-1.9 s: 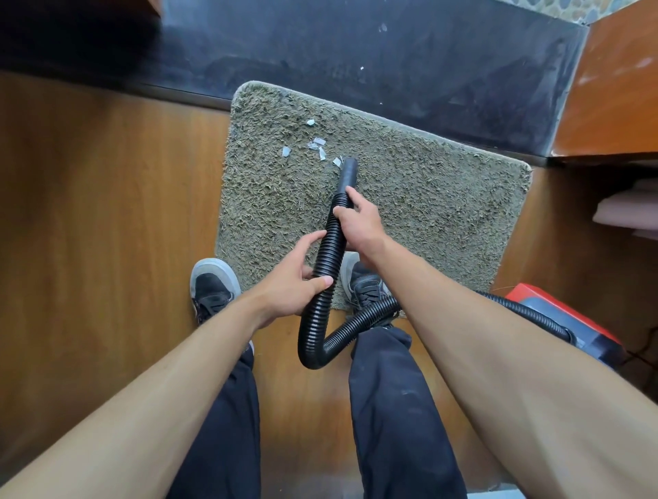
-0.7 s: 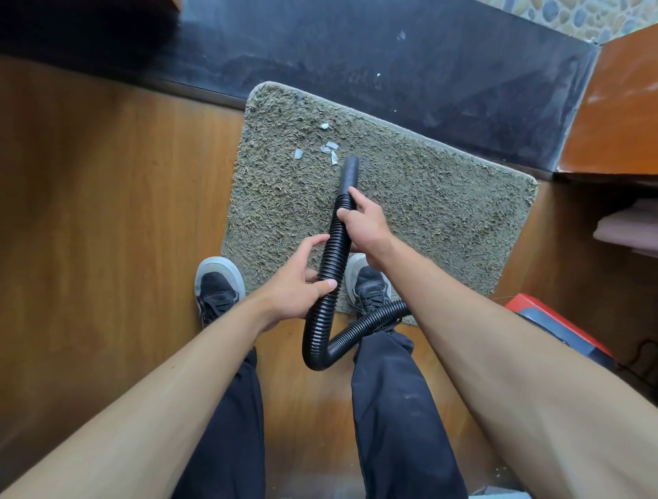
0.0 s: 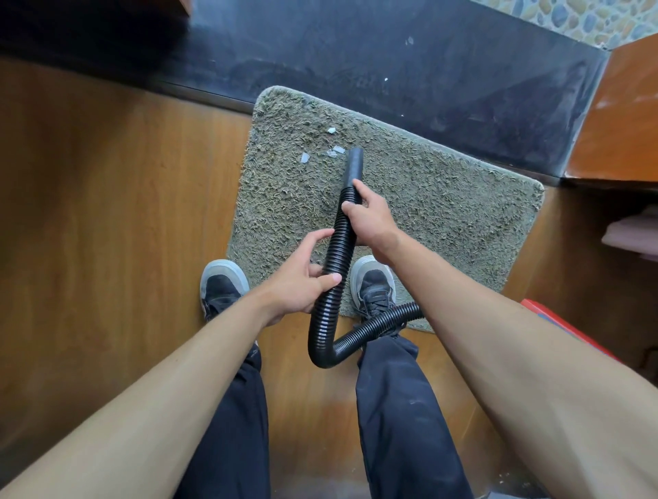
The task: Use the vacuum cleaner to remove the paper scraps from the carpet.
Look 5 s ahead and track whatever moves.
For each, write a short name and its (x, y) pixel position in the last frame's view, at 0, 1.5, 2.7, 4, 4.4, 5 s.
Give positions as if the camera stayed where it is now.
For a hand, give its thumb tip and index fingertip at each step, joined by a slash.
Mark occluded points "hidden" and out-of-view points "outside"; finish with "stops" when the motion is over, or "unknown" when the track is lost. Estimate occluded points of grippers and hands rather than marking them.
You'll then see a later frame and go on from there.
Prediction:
black ribbed vacuum hose: (323, 337) (308, 334) stops
left hand: (338, 275)/(339, 230) (318, 283)/(320, 235) (335, 275)/(339, 229) (325, 270)/(328, 225) (320, 279)/(321, 233) (324, 275)/(327, 230)
right hand: (347, 208)/(355, 181) (325, 211)/(326, 187) (351, 208)/(358, 181) (334, 201)/(336, 176) (321, 208)/(328, 182) (329, 206)/(337, 181)

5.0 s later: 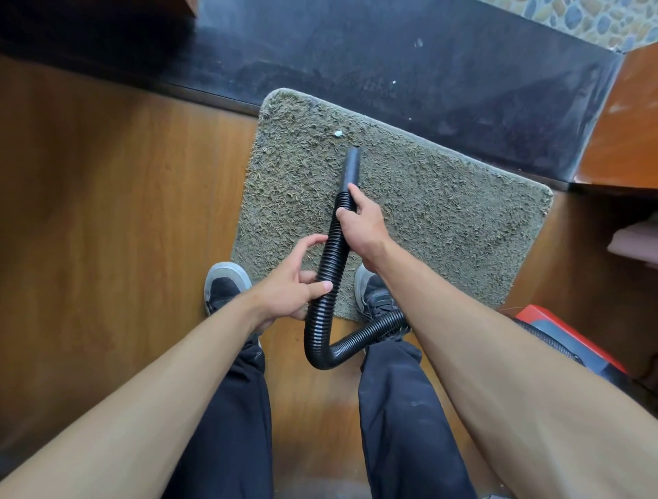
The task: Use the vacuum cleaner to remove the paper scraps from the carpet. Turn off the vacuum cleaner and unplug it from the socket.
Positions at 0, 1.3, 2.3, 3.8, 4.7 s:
black ribbed vacuum hose: (318, 342) (304, 342) (286, 447) outside outside
left hand: (329, 283)/(333, 237) (299, 283)/(289, 237) (291, 388)/(289, 333) outside outside
right hand: (335, 212)/(343, 186) (288, 209)/(294, 179) (299, 294)/(309, 259) outside outside/(637, 490)

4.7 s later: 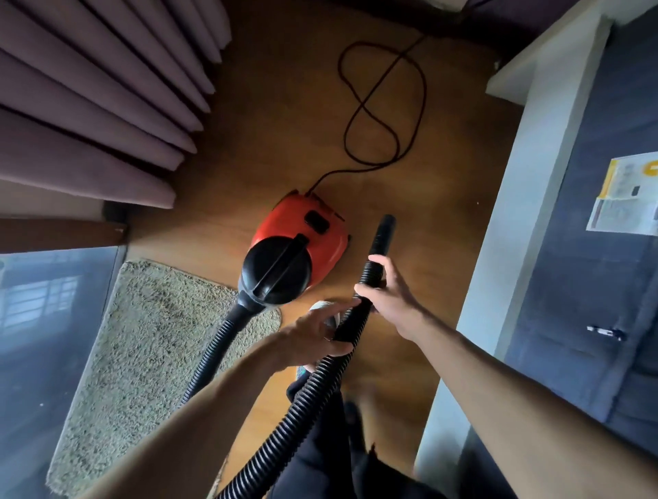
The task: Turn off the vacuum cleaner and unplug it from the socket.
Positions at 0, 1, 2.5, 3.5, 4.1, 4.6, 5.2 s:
black ribbed vacuum hose: (293, 427) (317, 410) (305, 452) (294, 486) (380, 222) stops
left hand: (348, 347)/(361, 301) (361, 319)/(356, 273) (351, 372)/(358, 321) (353, 403)/(354, 366) (357, 315)/(342, 264) (426, 163)/(406, 27) unknown
right hand: (357, 287)/(365, 258) (328, 257)/(317, 218) (360, 301)/(363, 274) (374, 348)/(383, 327) (389, 301)/(400, 255) (549, 169)/(607, 52) unknown

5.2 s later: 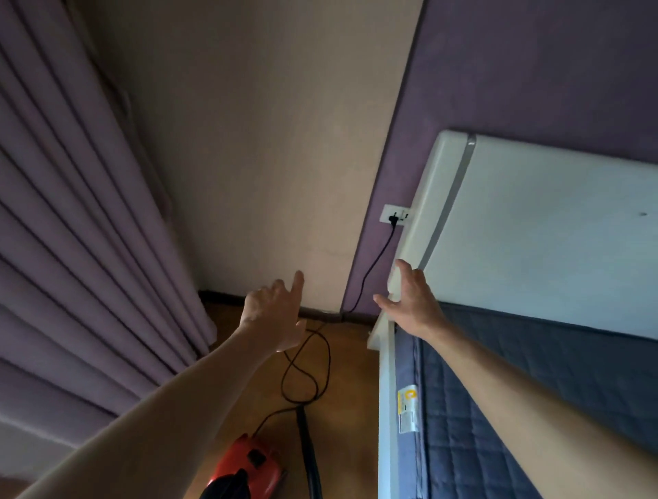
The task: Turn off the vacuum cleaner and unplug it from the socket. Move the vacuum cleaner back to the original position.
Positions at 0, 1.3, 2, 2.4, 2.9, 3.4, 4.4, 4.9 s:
black power cord with plug: (344, 312) (344, 312) (371, 324) (370, 316) (374, 325) (353, 333) (251, 426) (218, 470)
left hand: (311, 313)/(304, 261) (376, 275)/(371, 255) (374, 276)/(378, 273) (367, 282)/(373, 275) (367, 287)/(376, 280) (346, 305)/(349, 303) (226, 444)/(222, 435) outside
right hand: (373, 294)/(397, 259) (379, 229)/(399, 217) (395, 224)/(395, 225) (395, 224)/(395, 224) (394, 230)/(393, 230) (365, 239)/(365, 240) (153, 379)/(150, 375) outside/(95, 491)

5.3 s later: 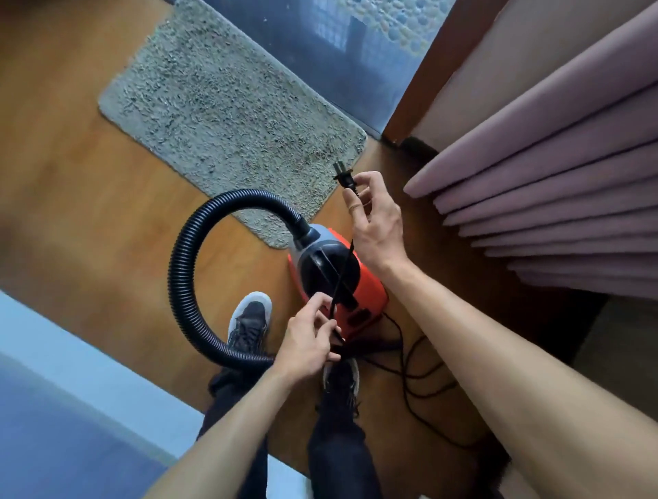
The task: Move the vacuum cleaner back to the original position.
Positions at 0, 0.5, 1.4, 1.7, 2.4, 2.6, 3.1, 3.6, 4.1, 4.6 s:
red canister vacuum cleaner: (335, 280) (335, 280) (335, 280) (335, 280) (339, 279) (338, 280) (277, 222) hidden hidden hidden
black ribbed vacuum hose: (183, 293) (183, 293) (183, 293) (183, 293) (155, 300) (117, 294) outside hidden hidden hidden
black power cord with plug: (341, 278) (340, 307) (367, 358) (365, 355) (360, 363) (357, 366) (268, 354) hidden hidden hidden
left hand: (332, 319)/(339, 312) (340, 337)/(345, 329) (235, 340)/(224, 347) (218, 344)/(193, 344) (240, 336)/(225, 324) (226, 324)/(208, 316) outside unknown
right hand: (349, 189)/(351, 185) (321, 237)/(322, 234) (312, 252)/(315, 245) (313, 253)/(319, 247) (313, 269)/(315, 249) (304, 262)/(306, 243) (178, 142)/(186, 114) unknown

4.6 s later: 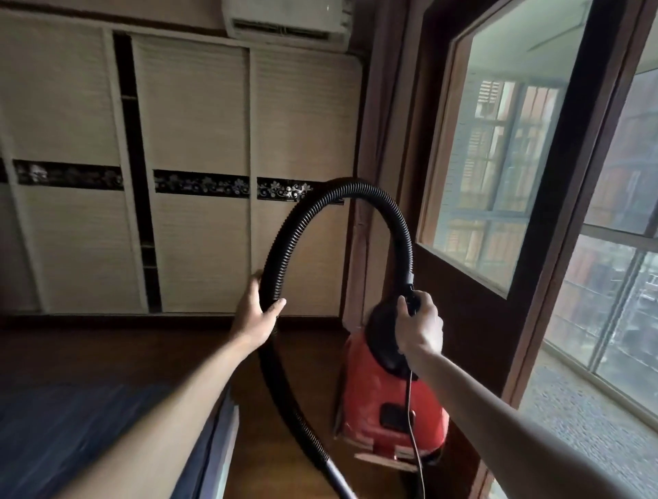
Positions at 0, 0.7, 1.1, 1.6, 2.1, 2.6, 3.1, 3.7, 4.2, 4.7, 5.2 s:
red canister vacuum cleaner: (391, 386) (387, 327) (367, 283) (354, 259) (339, 247) (322, 236) (320, 238) (324, 245) (328, 251) (320, 260) (316, 282)
black ribbed vacuum hose: (278, 262) (291, 246) (297, 231) (291, 222) (286, 215) (282, 212) (289, 216) (305, 223) (323, 230) (334, 245) (335, 267)
black power cord with plug: (413, 437) (401, 362) (380, 309) (364, 280) (347, 261) (330, 252) (325, 251) (323, 257) (316, 264) (304, 263) (301, 278)
left hand: (282, 302)/(265, 274) (296, 273)/(284, 262) (301, 254)/(291, 246) (296, 237)/(290, 231) (291, 224)/(285, 220) (284, 218)/(279, 214) (290, 220)/(286, 216) (303, 226)/(302, 222) (317, 234)/(317, 231) (325, 247)/(329, 245) (326, 269)/(330, 268)
right hand: (401, 297)/(408, 295) (387, 267)/(392, 265) (370, 241)/(374, 240) (355, 228)/(358, 227) (339, 220)/(341, 220) (327, 214)/(329, 215) (327, 220)/(329, 221) (333, 233)/(336, 234) (340, 239)/(344, 241) (335, 253)/(339, 256) (331, 277)/(335, 281)

